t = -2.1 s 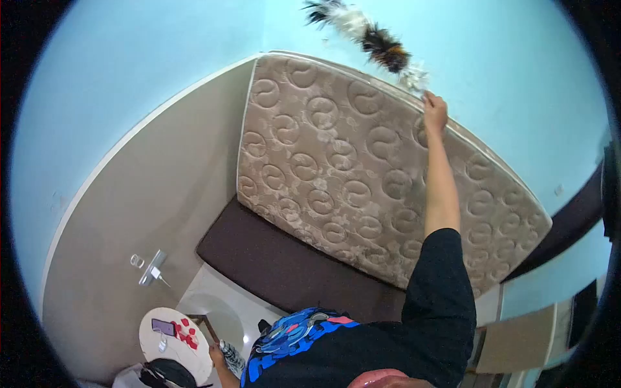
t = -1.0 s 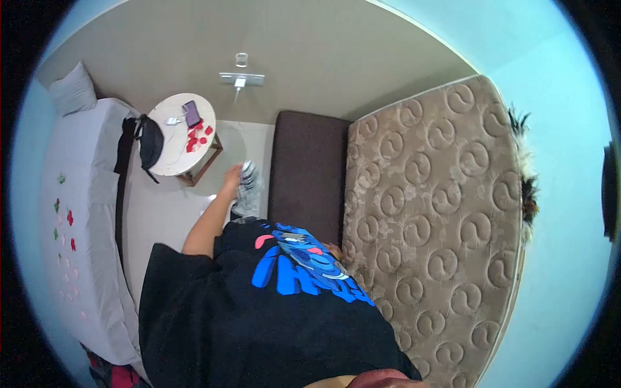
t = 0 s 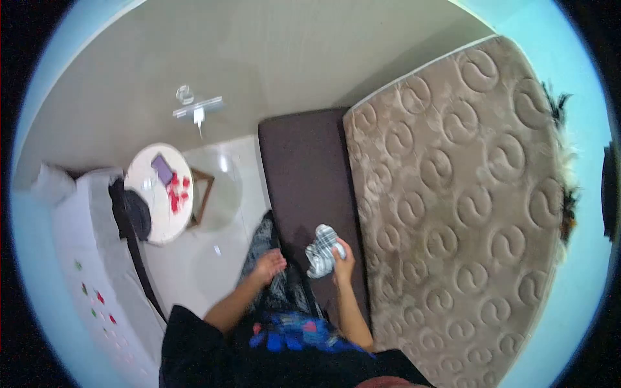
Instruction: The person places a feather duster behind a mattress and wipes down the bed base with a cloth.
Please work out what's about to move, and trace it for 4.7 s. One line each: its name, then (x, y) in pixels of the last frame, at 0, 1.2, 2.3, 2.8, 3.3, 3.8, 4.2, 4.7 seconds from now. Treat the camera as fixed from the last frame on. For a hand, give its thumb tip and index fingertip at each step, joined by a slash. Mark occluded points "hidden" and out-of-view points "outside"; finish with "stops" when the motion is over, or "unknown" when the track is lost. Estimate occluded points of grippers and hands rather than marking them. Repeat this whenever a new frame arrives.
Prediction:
white checkered cloth: (323, 251) (318, 142) (294, 129) (286, 128) (333, 124) (330, 175) (316, 143) (309, 154)
left hand: (275, 249)/(278, 248) (277, 166)/(266, 159) stops
right hand: (332, 245)/(338, 236) (306, 141)/(313, 132) (290, 133)/(288, 125) (278, 131)/(280, 123) (324, 122)/(330, 115) (327, 171)/(335, 165) (313, 145)/(314, 135) (307, 160)/(303, 150)

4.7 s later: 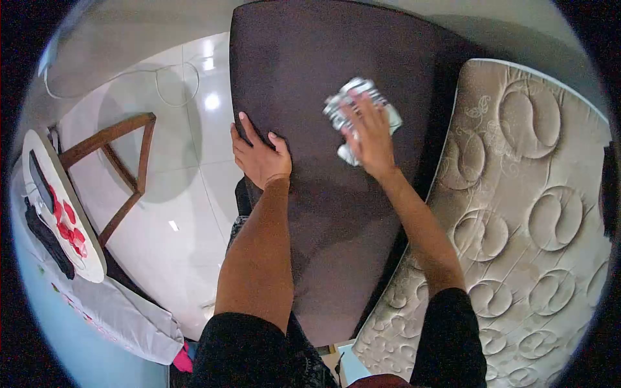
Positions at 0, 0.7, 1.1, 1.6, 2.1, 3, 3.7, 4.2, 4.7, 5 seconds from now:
white checkered cloth: (361, 116) (328, 103) (340, 135) (405, 92) (339, 41) (301, 79) (307, 227) (333, 157) (417, 140) (398, 132)
left hand: (270, 132)/(240, 114) (268, 133)/(241, 113) (267, 133)/(240, 113) (268, 132)/(241, 113) (267, 132)/(241, 114) (268, 134)/(238, 115) (239, 178)/(239, 169) (247, 176)/(237, 169) stops
right hand: (351, 129)/(350, 103) (327, 113)/(316, 93) (338, 147)/(330, 126) (391, 91)/(403, 76) (318, 44)/(324, 25) (300, 86)/(285, 73) (298, 235)/(291, 221) (318, 163)/(319, 144) (415, 132)/(429, 123) (388, 131)/(398, 118)

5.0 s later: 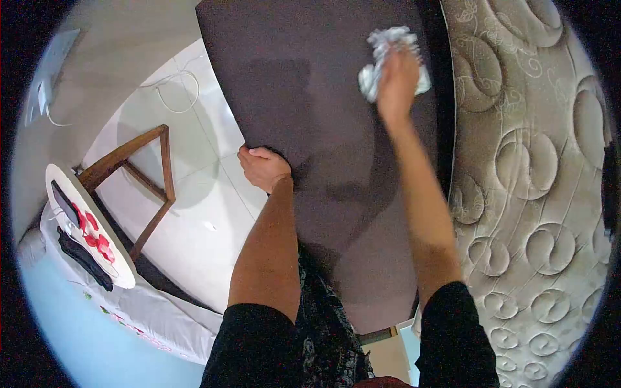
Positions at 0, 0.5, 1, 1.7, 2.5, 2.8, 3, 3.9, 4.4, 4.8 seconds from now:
white checkered cloth: (394, 62) (354, 135) (424, 72) (304, 99) (319, 198) (333, 205) (371, 140) (350, 218) (389, 193) (317, 271)
right hand: (383, 65)/(388, 47) (350, 138)/(348, 117) (424, 80)/(430, 56) (293, 103)/(285, 82) (308, 207)/(307, 193) (328, 207)/(331, 194) (364, 135)/(386, 120) (340, 227)/(340, 214) (382, 189)/(392, 180) (310, 275)/(300, 267)

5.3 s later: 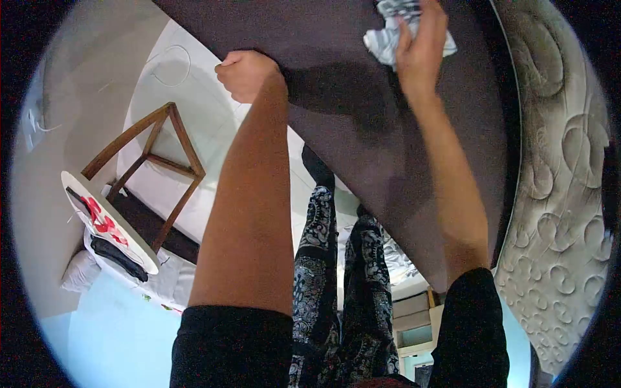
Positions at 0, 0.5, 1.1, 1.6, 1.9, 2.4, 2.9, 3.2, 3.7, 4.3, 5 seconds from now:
white checkered cloth: (408, 31) (315, 157) outside (308, 29) (401, 183) outside (498, 194) (491, 108) (498, 163) (402, 139) (423, 159)
left hand: (223, 63)/(229, 70) (223, 64)/(227, 70) (222, 64)/(226, 70) (221, 52)/(226, 71) (222, 50)/(218, 65) (355, 85)/(337, 55) (360, 85)/(343, 55) (364, 84)/(345, 55) (363, 88)/(346, 56) (361, 87)/(345, 59) (357, 89)/(339, 59)
right hand: (400, 29)/(405, 2) (321, 152)/(306, 139) outside (310, 35)/(286, 11) (398, 184)/(397, 164) outside (504, 185)/(509, 189) (494, 104)/(509, 108) (498, 169)/(510, 164) (398, 155)/(398, 129) (416, 165)/(438, 154)

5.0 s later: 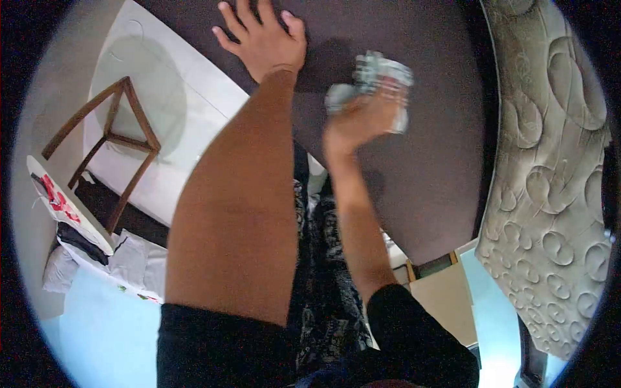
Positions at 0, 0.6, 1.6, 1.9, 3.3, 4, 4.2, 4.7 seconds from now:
white checkered cloth: (374, 91) (429, 195) (384, 107) (353, 32) (471, 178) (436, 177) (434, 227) (358, 195)
left hand: (282, 15)/outside (282, 13)/outside (286, 13)/outside (290, 11)/outside (375, 116)/(379, 89) stops
right hand: (365, 99)/(391, 84) (426, 191)/(438, 198) (366, 114)/(384, 92) (377, 4)/outside (471, 182)/(483, 178) (432, 185)/(442, 174) (434, 224)/(447, 225) (351, 201)/(360, 188)

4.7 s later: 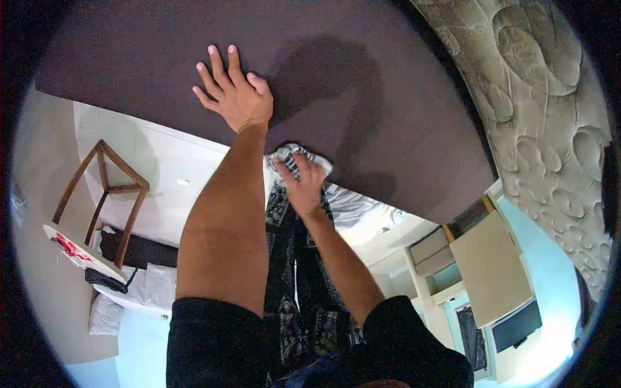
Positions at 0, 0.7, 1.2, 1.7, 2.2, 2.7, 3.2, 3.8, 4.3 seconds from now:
white checkered cloth: (298, 164) (303, 170) (297, 141) (321, 88) (434, 177) (424, 89) (424, 90) (425, 91) (425, 102)
left hand: (250, 74)/(234, 47) (255, 72)/(239, 47) (243, 75)/(222, 51) (247, 73)/(232, 50) (251, 73)/(235, 50) (245, 73)/(228, 49) (247, 72)/(232, 48) (344, 131)/(331, 108) (375, 148)/(372, 129)
right hand: (295, 173)/(295, 156) (306, 187)/(299, 181) (295, 154)/(283, 143) (314, 99)/(304, 79) (433, 171)/(446, 174) (422, 87)/(440, 81) (419, 86)/(438, 80) (418, 85)/(438, 78) (426, 84)/(433, 75)

